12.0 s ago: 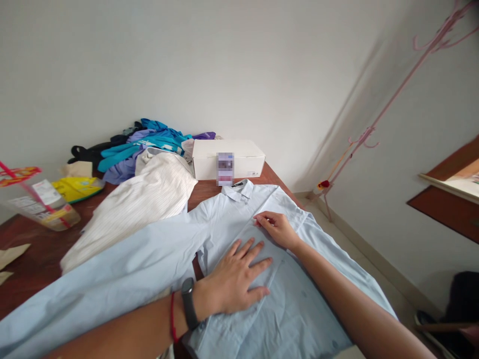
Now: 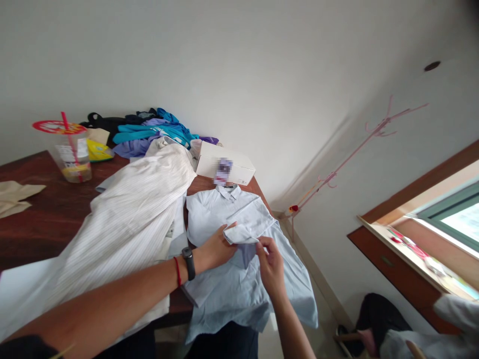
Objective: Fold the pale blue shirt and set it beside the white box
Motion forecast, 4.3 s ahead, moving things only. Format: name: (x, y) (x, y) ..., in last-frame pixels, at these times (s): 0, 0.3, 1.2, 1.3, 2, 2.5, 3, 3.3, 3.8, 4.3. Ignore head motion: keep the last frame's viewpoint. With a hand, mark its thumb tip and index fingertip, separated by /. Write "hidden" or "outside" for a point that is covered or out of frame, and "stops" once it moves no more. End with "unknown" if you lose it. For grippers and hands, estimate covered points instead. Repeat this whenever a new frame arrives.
left hand: (237, 247)/(249, 239) (237, 249)/(257, 241) (250, 257)/(255, 242) (250, 255)/(255, 243) (219, 240)/(218, 209) (215, 201)/(213, 198) (205, 191)/(199, 194) (210, 220)/(202, 211) (197, 225)/(200, 223) (194, 226)/(199, 225)
right hand: (258, 245)/(255, 247) (294, 259)/(282, 255) (290, 252)/(286, 259) (302, 249)/(297, 253) (329, 253)/(328, 255) (336, 246)/(335, 247) (300, 253)/(300, 254) (295, 255)/(301, 253) stops

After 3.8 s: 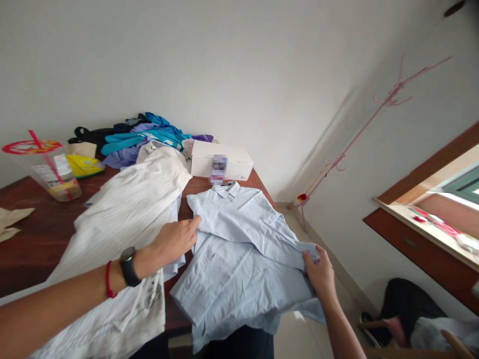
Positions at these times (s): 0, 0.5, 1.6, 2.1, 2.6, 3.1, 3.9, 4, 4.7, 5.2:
left hand: (191, 231)/(195, 229) (188, 233)/(194, 231) (195, 202)/(190, 193) unknown

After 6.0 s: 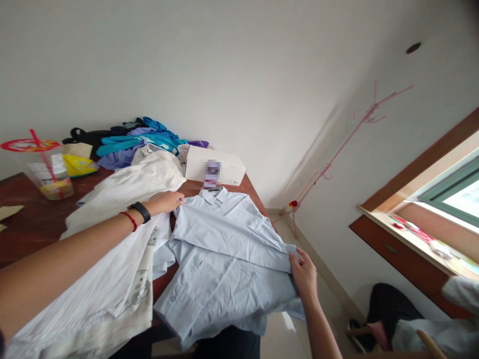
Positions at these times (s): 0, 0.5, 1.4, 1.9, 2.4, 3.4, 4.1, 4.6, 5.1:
pale blue shirt: (227, 257) (227, 259) (229, 259) (230, 261) (230, 260) (227, 257) (229, 256) (234, 262) (242, 252)
left hand: (182, 201)/(180, 205) (177, 203)/(182, 201) (183, 218)/(192, 223) (182, 220)/(196, 224) (187, 237)/(195, 221) (181, 249)/(193, 218) (191, 208)/(189, 196) unknown

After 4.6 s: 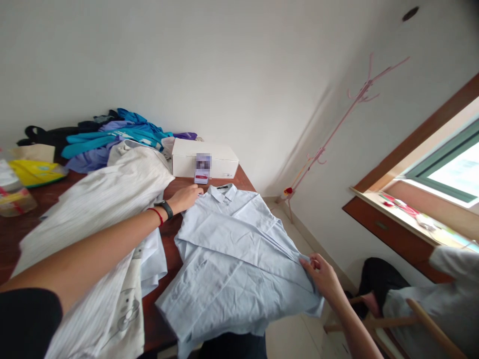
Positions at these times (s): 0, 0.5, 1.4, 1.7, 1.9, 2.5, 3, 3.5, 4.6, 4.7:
pale blue shirt: (234, 259) (240, 251) (251, 295) (254, 315) (239, 330) outside outside outside (240, 254) (239, 235)
right hand: (301, 259)/(308, 265) (301, 256)/(302, 256) (345, 295)/(335, 282) (370, 306)/(358, 287) (367, 343)/(354, 316) (385, 349)/(373, 333) (383, 318)/(355, 325) (401, 345)/(372, 344) (346, 237)/(338, 251) (322, 213)/(315, 227)

